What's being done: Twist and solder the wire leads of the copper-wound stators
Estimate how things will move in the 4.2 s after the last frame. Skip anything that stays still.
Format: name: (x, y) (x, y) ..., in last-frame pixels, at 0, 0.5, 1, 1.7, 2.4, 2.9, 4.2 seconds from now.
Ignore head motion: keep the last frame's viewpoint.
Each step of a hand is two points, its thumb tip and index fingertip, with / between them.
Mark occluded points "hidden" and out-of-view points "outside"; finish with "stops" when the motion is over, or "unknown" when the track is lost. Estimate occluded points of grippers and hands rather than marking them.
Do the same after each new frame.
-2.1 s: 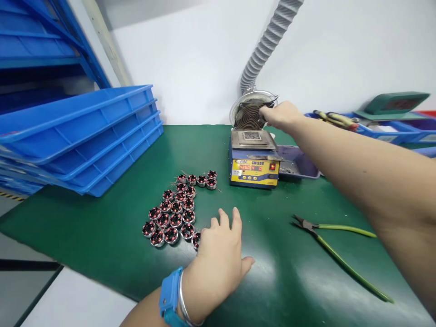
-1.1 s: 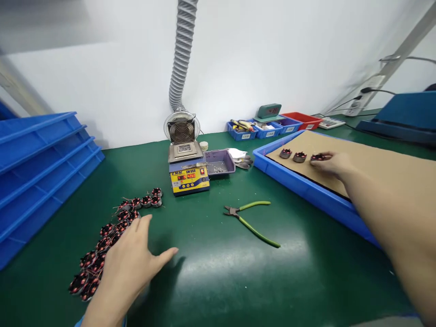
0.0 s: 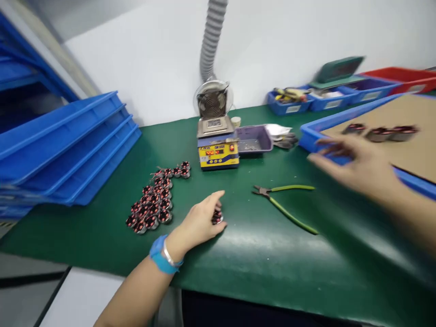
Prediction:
copper-wound stator: (217, 217) (227, 219) (227, 220) (226, 225) (225, 228) stops
left hand: (222, 223)/(224, 193) (233, 231)/(226, 210) (234, 231)/(227, 216) (233, 236)/(228, 199) (237, 212)/(229, 215) (235, 211)/(227, 213) (235, 216)/(228, 216)
right hand: (307, 156)/(311, 142) (232, 236)/(226, 211) (238, 207)/(238, 213) (240, 191)/(249, 198) (234, 215)/(226, 204) (228, 212)/(228, 213) (234, 217)/(225, 213)

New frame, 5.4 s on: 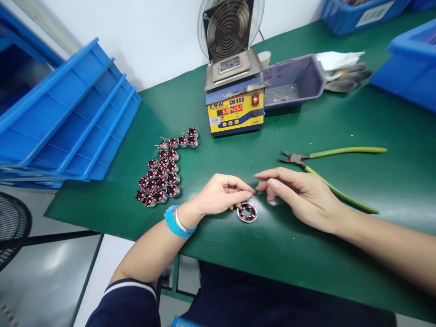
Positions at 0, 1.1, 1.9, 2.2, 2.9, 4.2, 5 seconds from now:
left hand: (259, 195)/(254, 193) (258, 190)/(250, 192) (258, 195)/(251, 197) (265, 193)/(252, 195) (265, 188)/(252, 193) (261, 198)/(254, 199) (263, 198)/(253, 198)
right hand: (267, 180)/(255, 178) (257, 188)/(253, 190) (260, 191)/(254, 192) (261, 190)/(260, 199) (267, 191)/(257, 194) (256, 193)/(260, 205) (255, 192)/(263, 207)

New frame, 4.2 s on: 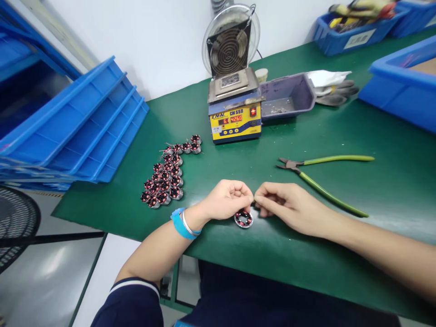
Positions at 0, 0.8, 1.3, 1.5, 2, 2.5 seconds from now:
copper-wound stator: (244, 218) (243, 217) (244, 218) (243, 218) (242, 218) (247, 205)
left hand: (258, 199)/(251, 201) (259, 200)/(250, 200) (259, 200)/(250, 201) (260, 201)/(251, 201) (259, 201)/(249, 201) (240, 169)/(233, 177)
right hand: (253, 195)/(257, 206) (252, 193)/(260, 209) (258, 197)/(256, 205) (253, 195)/(258, 208) (258, 197)/(259, 205) (244, 215)/(242, 202)

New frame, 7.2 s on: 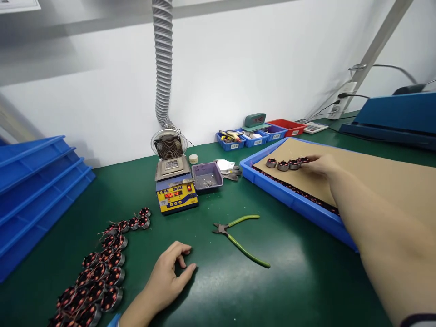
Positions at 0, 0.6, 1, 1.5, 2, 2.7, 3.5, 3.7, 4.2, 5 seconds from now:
copper-wound stator: (144, 223) (158, 239) (170, 251) (187, 270) (193, 277) stops
left hand: (193, 261)/(194, 250) (155, 232)/(155, 227) (148, 226)/(150, 219) (193, 290)/(186, 261) (161, 237)/(157, 255) (194, 260)/(189, 264) (193, 260)/(190, 262) (195, 258)/(191, 258) (194, 252)/(191, 255) (194, 253)/(192, 257)
right hand: (303, 145)/(304, 149) (199, 287)/(188, 289) (192, 290)/(187, 293) (195, 275)/(189, 260) (191, 282)/(195, 273) (191, 266)/(191, 246) (195, 255)/(192, 256) (194, 255)/(194, 259) (195, 250)/(192, 246) (194, 249)/(192, 253)

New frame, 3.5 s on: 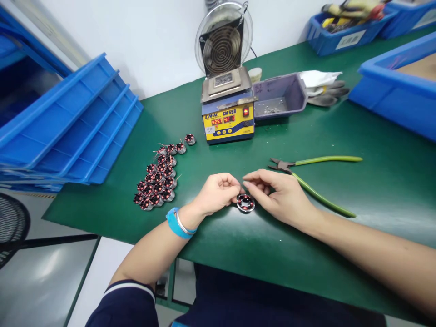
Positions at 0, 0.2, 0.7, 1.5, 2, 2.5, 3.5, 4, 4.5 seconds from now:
copper-wound stator: (245, 203) (246, 203) (244, 203) (244, 203) (243, 203) (244, 202) (242, 211) stops
left hand: (243, 187)/(240, 188) (246, 185)/(240, 185) (245, 181)/(241, 183) (247, 180)/(242, 183) (249, 178)/(242, 182) (249, 178)/(243, 183) (255, 191)/(247, 194) (255, 193)/(248, 195) (251, 193)/(246, 194)
right hand: (247, 182)/(243, 183) (246, 182)/(245, 186) (249, 178)/(244, 174) (247, 177)/(243, 180) (251, 178)/(245, 179) (252, 182)/(243, 182) (247, 190)/(253, 196) (247, 187)/(256, 202) (251, 188)/(253, 197)

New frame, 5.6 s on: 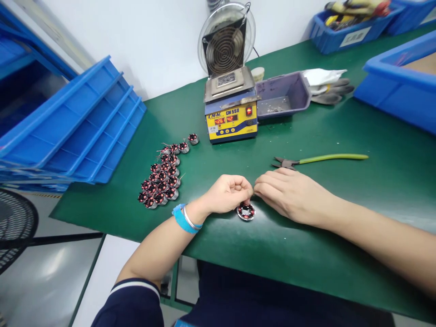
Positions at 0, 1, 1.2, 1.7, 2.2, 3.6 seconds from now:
copper-wound stator: (245, 212) (252, 201) (250, 199) (248, 202) (253, 204) (230, 44)
left hand: (255, 193)/(251, 194) (209, 149)/(208, 159) (249, 178)/(239, 174) (243, 184)/(238, 186) (240, 181)/(235, 185) (250, 204)/(242, 191)
right hand: (261, 190)/(261, 196) (247, 206)/(250, 196) (244, 208)/(247, 197) (245, 214)/(243, 197) (250, 214)/(246, 198) (226, 46)/(237, 54)

